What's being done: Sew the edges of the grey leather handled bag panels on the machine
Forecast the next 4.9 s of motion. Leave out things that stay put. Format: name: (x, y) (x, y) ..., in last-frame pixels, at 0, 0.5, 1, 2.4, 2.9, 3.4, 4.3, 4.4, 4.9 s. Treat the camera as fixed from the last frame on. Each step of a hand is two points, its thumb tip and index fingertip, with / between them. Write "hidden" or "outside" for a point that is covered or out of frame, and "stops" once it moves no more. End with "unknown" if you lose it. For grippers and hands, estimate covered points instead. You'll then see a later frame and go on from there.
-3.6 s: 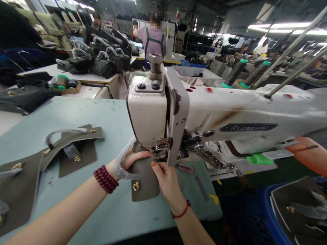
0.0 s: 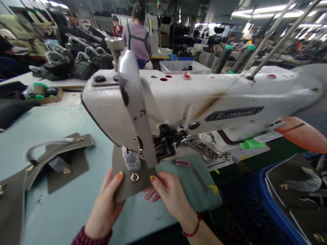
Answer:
grey leather panel with wrapped handle: (132, 170) (134, 171) (134, 172) (131, 162) (128, 156) (125, 164) (109, 179) stops
left hand: (128, 169)/(129, 159) (147, 179)/(151, 185) (148, 180)/(147, 193) (144, 158)/(147, 166) unknown
right hand: (149, 175)/(150, 186) (150, 178)/(150, 191) (153, 173)/(151, 189) (150, 159)/(146, 170) (146, 169)/(144, 183) (154, 166)/(153, 179) (148, 161)/(153, 175) (150, 161)/(151, 175) (155, 177)/(149, 187)

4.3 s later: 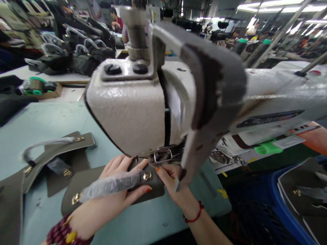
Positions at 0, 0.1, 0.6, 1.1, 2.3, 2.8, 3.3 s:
grey leather panel with wrapped handle: (113, 187) (112, 191) (112, 189) (109, 180) (108, 175) (112, 174) (119, 168)
left hand: (147, 184)/(147, 162) (150, 181)/(146, 162) (150, 179)/(146, 162) (147, 173)/(142, 168) (148, 162)/(145, 164) unknown
right hand: (156, 166)/(161, 182) (158, 166)/(159, 181) (163, 184)/(157, 194) (161, 177)/(154, 190) (158, 173)/(154, 189) (158, 166)/(153, 182) (156, 160)/(152, 178)

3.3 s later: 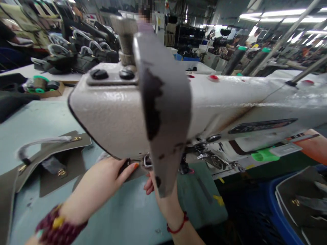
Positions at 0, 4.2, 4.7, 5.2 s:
grey leather panel with wrapped handle: (112, 170) (124, 220) (147, 218) (151, 216)
right hand: (151, 163)/(146, 181) (142, 167)/(142, 184) (148, 168)/(154, 181) (149, 171)/(152, 184)

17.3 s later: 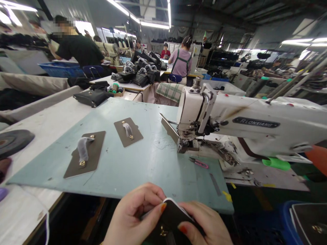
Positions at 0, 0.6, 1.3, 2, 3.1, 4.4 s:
grey leather panel with wrapped handle: (174, 228) (170, 222) (165, 197) (152, 210) (168, 139) (168, 137)
left hand: (161, 202)/(162, 212) (168, 198)/(177, 201) (148, 187)/(149, 199) (130, 179)/(133, 177) (166, 139)/(166, 137) (171, 142)/(167, 150)
right hand: (181, 227)/(174, 214) (174, 199)/(171, 209) (188, 198)/(184, 181) (185, 206)/(186, 217) (179, 146)/(176, 157) (178, 145)/(172, 152)

